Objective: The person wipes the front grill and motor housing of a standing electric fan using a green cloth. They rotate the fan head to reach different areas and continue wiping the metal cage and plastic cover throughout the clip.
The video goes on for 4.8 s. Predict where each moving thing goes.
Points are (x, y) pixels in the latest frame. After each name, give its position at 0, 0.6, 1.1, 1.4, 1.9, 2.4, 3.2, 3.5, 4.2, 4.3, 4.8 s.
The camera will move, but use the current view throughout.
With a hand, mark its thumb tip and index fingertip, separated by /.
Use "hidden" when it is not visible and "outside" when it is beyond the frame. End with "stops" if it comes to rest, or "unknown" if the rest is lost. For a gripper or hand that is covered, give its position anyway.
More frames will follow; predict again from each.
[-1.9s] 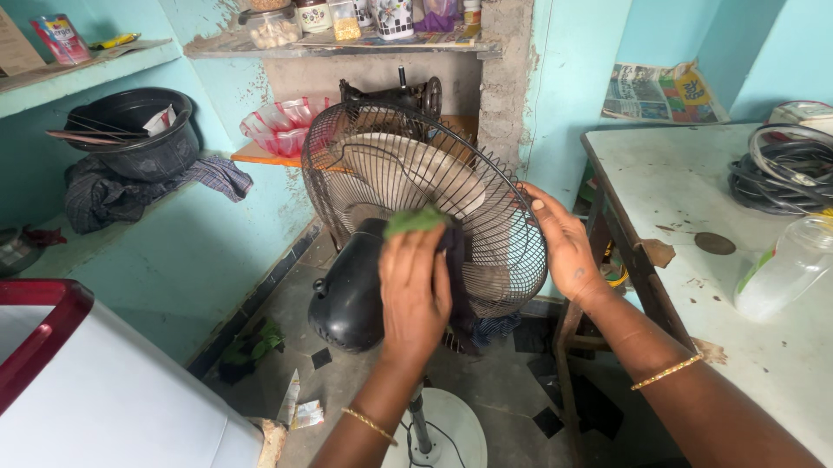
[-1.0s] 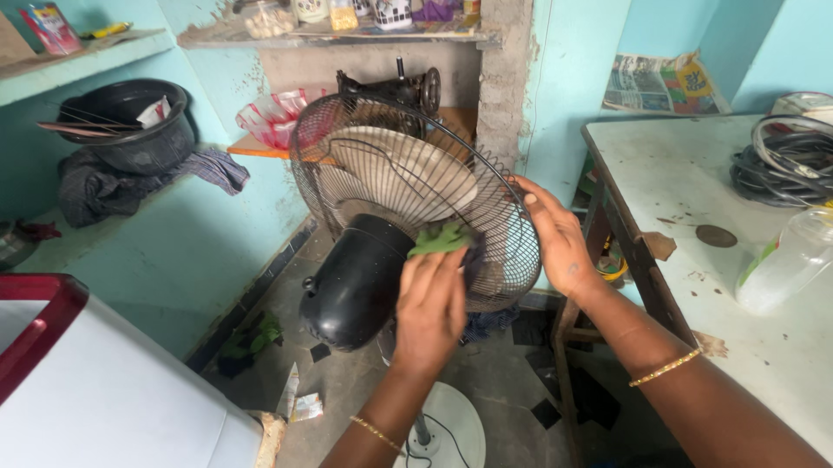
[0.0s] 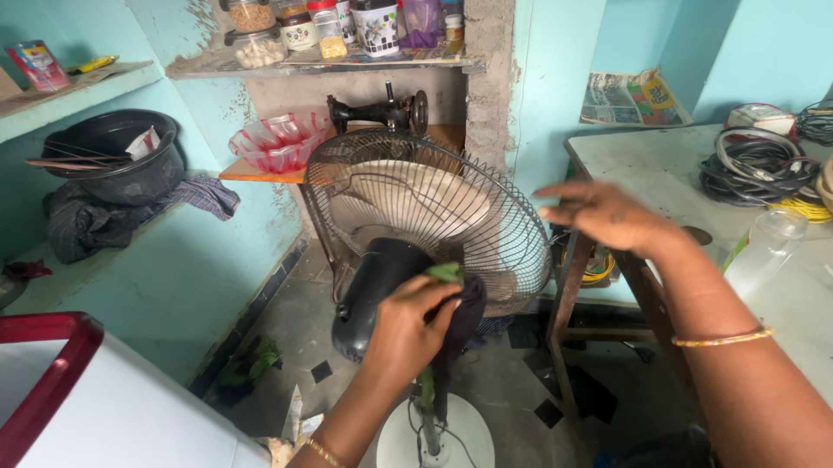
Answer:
black standing fan with wire cage: (423, 234) (423, 234) (428, 229) (430, 229) (426, 233) (428, 234) (433, 234) (435, 234) stops
green and dark cloth: (456, 302) (519, 385) (545, 292) (517, 300) (503, 308) (487, 319) (520, 315) (510, 312) (532, 324) (540, 307) (543, 305)
left hand: (455, 301)/(457, 281) (517, 187)/(487, 174) (517, 176)/(454, 177) (518, 179)/(462, 170) (516, 183)/(466, 175) (517, 177)/(462, 178) (518, 175)/(465, 176) (520, 174)/(470, 174) (517, 174)/(471, 175) (520, 175)/(474, 175) (517, 172)/(481, 167)
right hand: (546, 201)/(536, 191) (536, 352)/(546, 332) (546, 285)/(559, 270) (504, 295)/(515, 283) (486, 302)/(498, 290) (478, 313)/(487, 302) (513, 307)/(524, 295) (507, 303)/(519, 290) (556, 296)/(565, 289) (557, 282)/(565, 271) (556, 270)/(561, 262)

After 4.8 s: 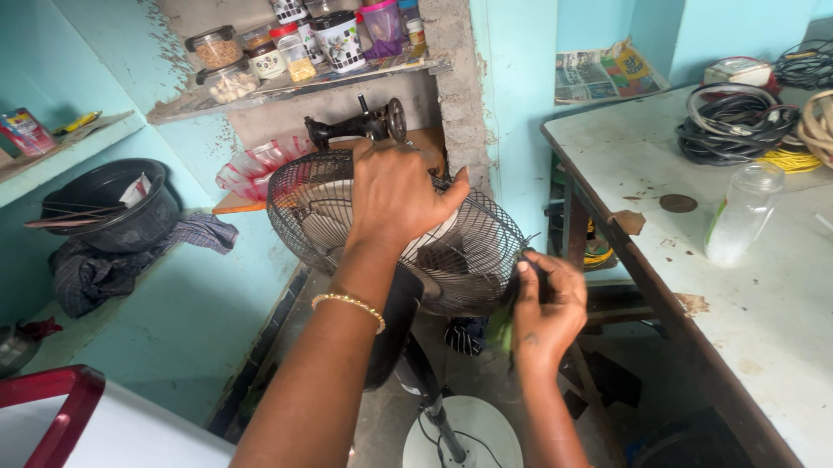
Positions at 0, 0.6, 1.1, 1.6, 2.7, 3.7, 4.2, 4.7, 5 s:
green and dark cloth: (515, 302) (524, 285) (487, 316) (504, 306) (528, 268) (509, 295) (502, 286) (501, 295) (503, 275)
left hand: (465, 173)/(432, 173) (460, 175)/(423, 180) (461, 177)/(423, 184) (456, 174)/(419, 184) (458, 180)/(421, 184) (456, 182)/(425, 190) stops
right hand: (523, 264)/(528, 256) (527, 258)/(533, 253) (496, 290)/(501, 286) (506, 287)/(511, 282) (522, 256)/(540, 250) (512, 276)/(536, 272) (499, 273)/(519, 264) (502, 279)/(522, 272) (502, 242)/(522, 232)

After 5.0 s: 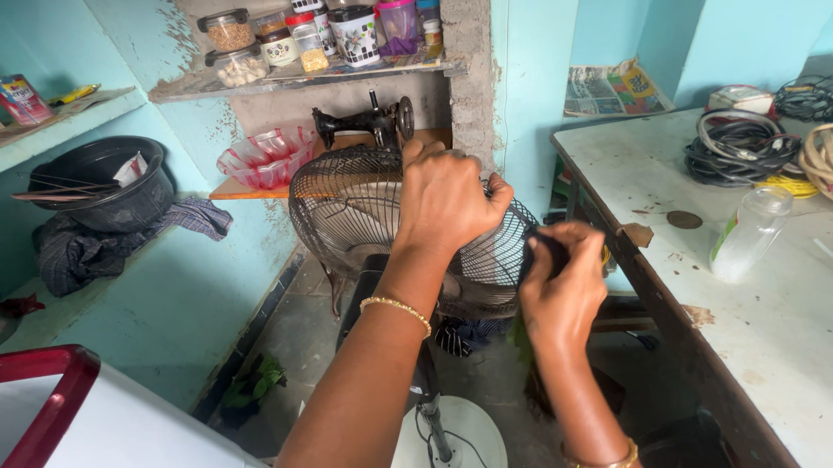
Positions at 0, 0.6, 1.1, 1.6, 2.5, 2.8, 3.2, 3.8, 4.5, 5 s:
black standing fan with wire cage: (419, 237) (414, 239) (404, 237) (410, 236) (427, 236) (430, 234) (428, 234) (442, 233) (439, 234) (433, 235)
green and dark cloth: (538, 276) (510, 278) (520, 282) (525, 236) (528, 317) (584, 313) (555, 286) (569, 268) (565, 284) (544, 315)
right hand: (537, 243)/(560, 234) (509, 268)/(516, 258) (539, 229)/(568, 229) (519, 226)/(523, 217) (545, 318)/(544, 301) (564, 290)/(572, 276) (561, 267)/(566, 262) (575, 260)/(579, 256) (567, 275)/(573, 270) (560, 288)/(567, 276)

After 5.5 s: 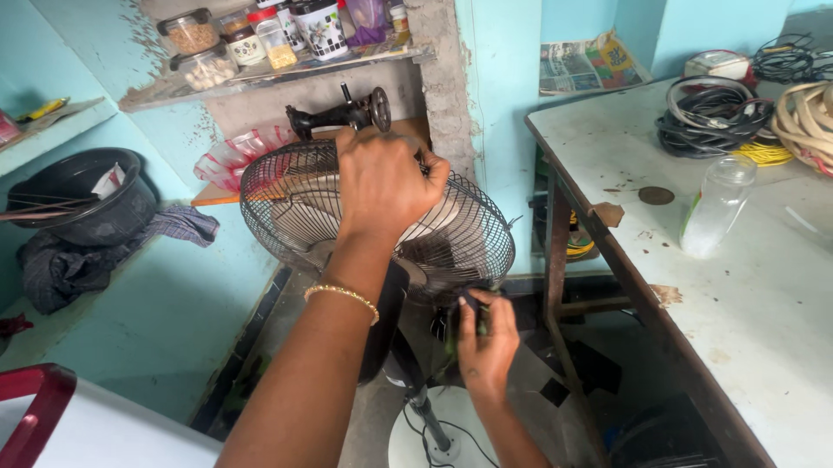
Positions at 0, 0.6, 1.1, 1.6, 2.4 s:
green and dark cloth: (466, 319) (467, 306) (472, 281) (459, 262) (477, 282)
right hand: (476, 301)/(484, 293) (470, 292)/(481, 283) (467, 271)/(479, 263) (455, 246)/(466, 236) (487, 267)/(496, 255)

